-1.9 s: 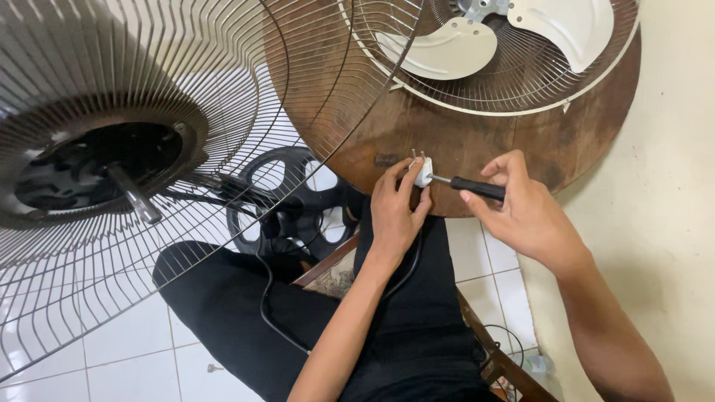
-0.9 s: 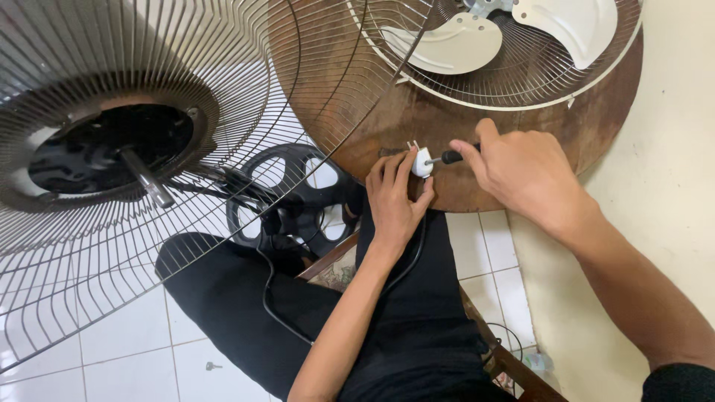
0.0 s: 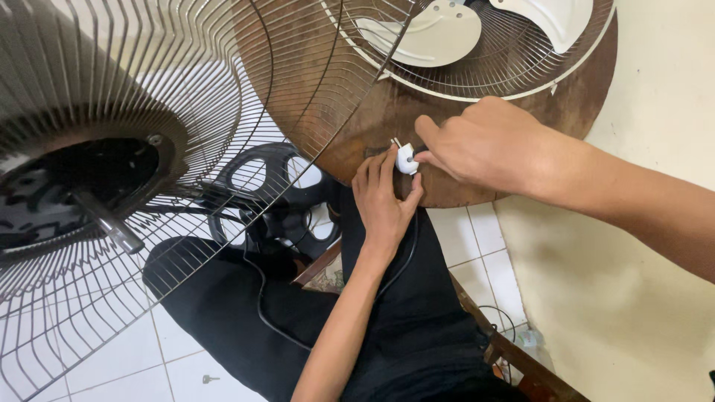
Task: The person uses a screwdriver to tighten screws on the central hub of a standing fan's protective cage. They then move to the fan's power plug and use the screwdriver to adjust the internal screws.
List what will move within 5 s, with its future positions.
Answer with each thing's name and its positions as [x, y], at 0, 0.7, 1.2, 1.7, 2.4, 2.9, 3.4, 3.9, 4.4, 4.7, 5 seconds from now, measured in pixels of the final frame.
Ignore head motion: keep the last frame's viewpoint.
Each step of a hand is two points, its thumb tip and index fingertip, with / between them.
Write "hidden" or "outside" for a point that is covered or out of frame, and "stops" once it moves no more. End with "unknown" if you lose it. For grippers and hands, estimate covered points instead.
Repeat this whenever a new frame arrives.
black-handled screwdriver: [419, 157] [415, 157] [413, 158] [418, 156] [422, 155] [420, 158] [423, 149] [428, 140] [435, 140] stops
left hand: [417, 180]/[392, 149] [417, 179]/[393, 148] [418, 179]/[394, 148] [418, 179]/[393, 148] [418, 179]/[394, 148] [417, 177]/[392, 148] [430, 176]/[404, 136] [424, 152]/[420, 133] [429, 156]/[428, 131] stops
right hand: [423, 163]/[447, 138] [413, 156]/[443, 137] [414, 158]/[442, 134] [420, 163]/[442, 139] [430, 175]/[430, 132] [435, 166]/[428, 141] [414, 150]/[444, 132] [426, 158]/[435, 125] [435, 162]/[440, 128] [434, 166]/[442, 127] [435, 163]/[447, 131]

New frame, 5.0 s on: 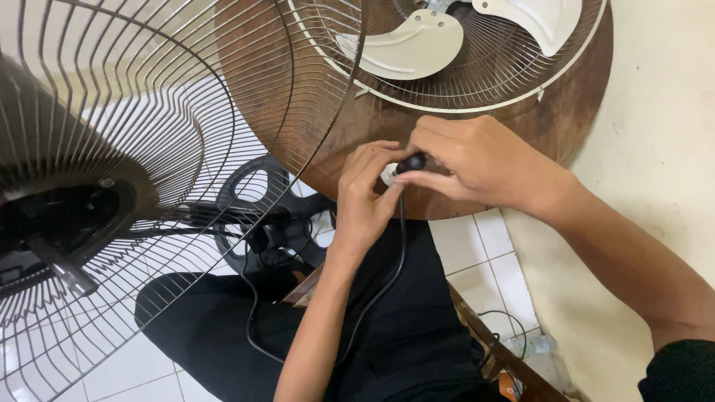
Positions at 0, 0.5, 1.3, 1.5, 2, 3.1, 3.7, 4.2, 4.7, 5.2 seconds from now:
right hand: [408, 186]/[418, 152] [412, 182]/[408, 157] [410, 182]/[420, 156] [411, 194]/[408, 162] [409, 182]/[415, 161] [406, 176]/[422, 154] [421, 176]/[416, 154] [407, 180]/[428, 160] [417, 186]/[407, 162] [412, 186]/[419, 158]

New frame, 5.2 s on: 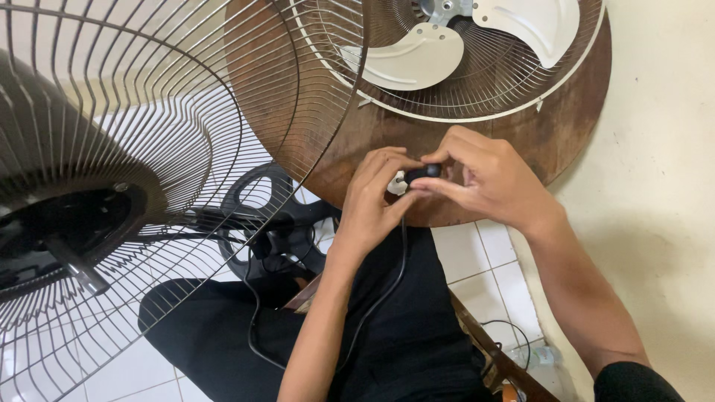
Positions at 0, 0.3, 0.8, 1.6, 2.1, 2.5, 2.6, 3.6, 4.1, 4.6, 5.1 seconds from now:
black-handled screwdriver: [418, 174] [412, 176] [440, 173] [469, 163] [471, 157] [469, 157] [469, 157] [442, 174] [436, 181] [438, 185] [437, 191]
white power plug with black cord: [398, 183] [397, 183] [392, 180] [400, 149] [408, 148] [407, 149] [400, 145] [384, 156] [386, 158] stops
left hand: [418, 193]/[411, 162] [414, 192]/[413, 160] [408, 203]/[373, 167] [390, 170]/[403, 128] [398, 173]/[414, 127] [408, 161]/[413, 128] [406, 158]/[409, 127] [379, 162]/[377, 137] [382, 171]/[376, 142] [389, 169]/[380, 144] [391, 171]/[386, 144]
right hand: [419, 188]/[427, 161] [425, 188]/[417, 164] [465, 180]/[459, 151] [503, 165]/[490, 164] [502, 160]/[490, 160] [502, 161]/[489, 161] [502, 161]/[489, 160] [471, 188]/[468, 171] [455, 203]/[454, 180] [455, 204]/[474, 194] [445, 208]/[468, 205]

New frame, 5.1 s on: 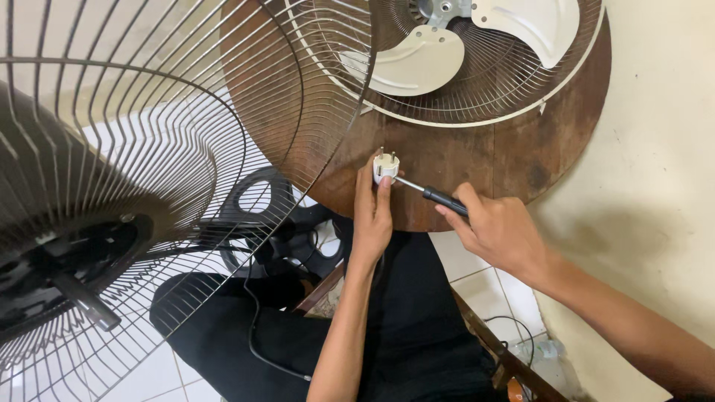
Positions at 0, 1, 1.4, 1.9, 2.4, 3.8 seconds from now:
black-handled screwdriver: [432, 195] [426, 207] [424, 200] [427, 204] [423, 205] [430, 212]
right hand: [441, 211]/[464, 208] [431, 223]/[452, 211] [439, 196]/[441, 210] [439, 200]/[436, 211] [435, 212]/[442, 216] [436, 206]/[441, 216]

